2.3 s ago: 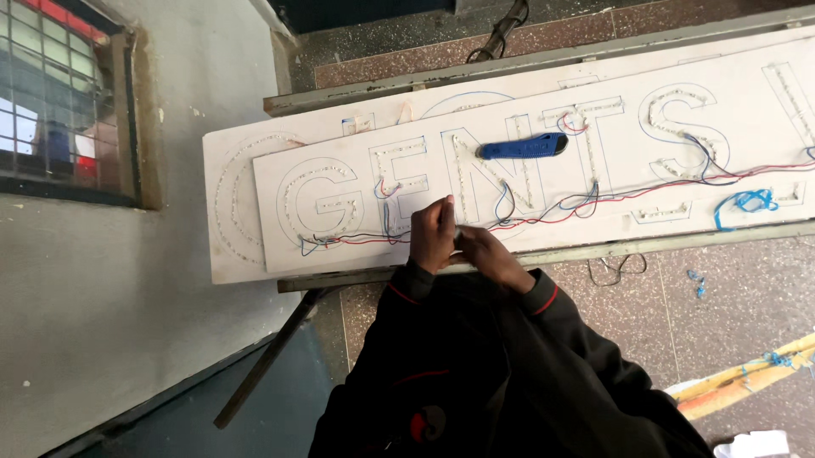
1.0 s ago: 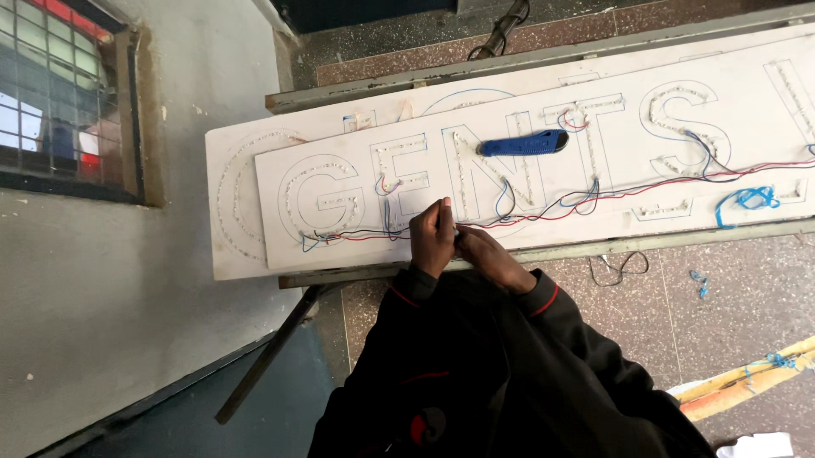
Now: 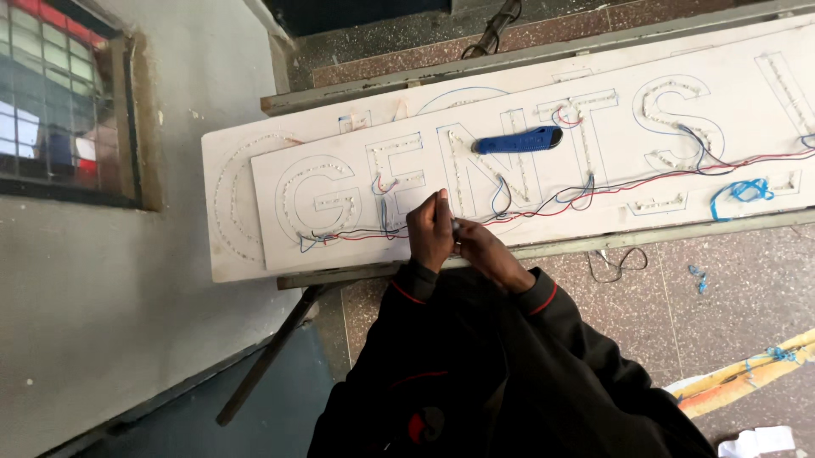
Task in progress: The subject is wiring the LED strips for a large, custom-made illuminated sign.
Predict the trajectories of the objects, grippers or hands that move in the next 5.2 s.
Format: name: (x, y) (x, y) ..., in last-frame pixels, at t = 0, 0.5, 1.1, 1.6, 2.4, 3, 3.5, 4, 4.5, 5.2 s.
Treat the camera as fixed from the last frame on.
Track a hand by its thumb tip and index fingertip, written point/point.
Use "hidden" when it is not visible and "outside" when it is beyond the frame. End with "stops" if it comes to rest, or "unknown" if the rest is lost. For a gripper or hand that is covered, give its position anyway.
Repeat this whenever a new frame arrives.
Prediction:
black electrical tape roll: (455, 228) (451, 228) (460, 197) (463, 200) (471, 187) (457, 201) (456, 197) (445, 216) (436, 227) (418, 241)
left hand: (442, 193)/(447, 220) (434, 190)/(444, 216) (455, 208)/(454, 196) (450, 204)/(449, 209) (464, 205)/(455, 182) (439, 203)/(441, 211) (423, 219)/(429, 222) (402, 212)/(415, 207) (415, 218)/(419, 217) (379, 246)/(378, 238)
right hand: (459, 236)/(448, 230) (456, 240)/(442, 239) (462, 216)/(456, 210) (458, 220)/(461, 213) (468, 207)/(471, 201) (451, 223)/(457, 210) (448, 216)/(465, 213) (445, 227)/(454, 225) (432, 243)/(448, 237) (400, 251)/(421, 245)

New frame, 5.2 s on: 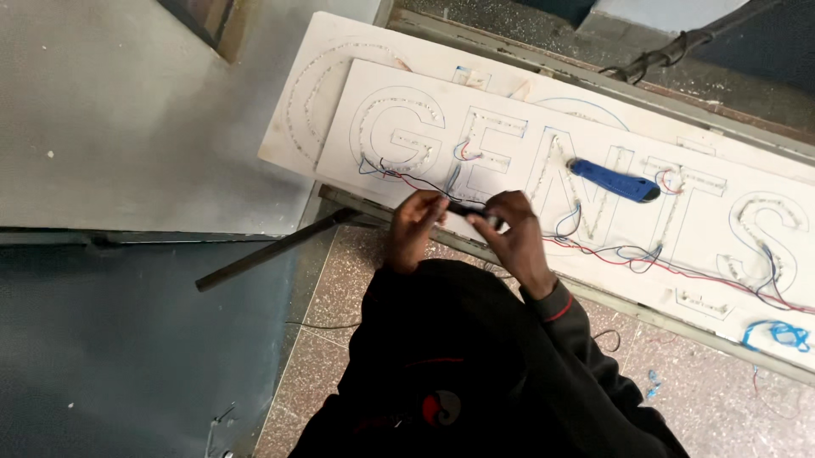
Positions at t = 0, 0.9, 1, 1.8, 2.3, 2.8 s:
black electrical tape roll: (484, 216) (367, 203) (367, 201) (361, 203) stops
left hand: (444, 202)/(444, 195) (341, 195)/(337, 192) (340, 194)/(336, 192) (344, 192)/(338, 194) (345, 187)/(327, 188) (356, 219)/(354, 194)
right hand: (465, 217)/(484, 222) (365, 205)/(366, 203) (366, 204)/(366, 204) (364, 207)/(368, 209) (368, 207)/(373, 211) (366, 204)/(374, 213)

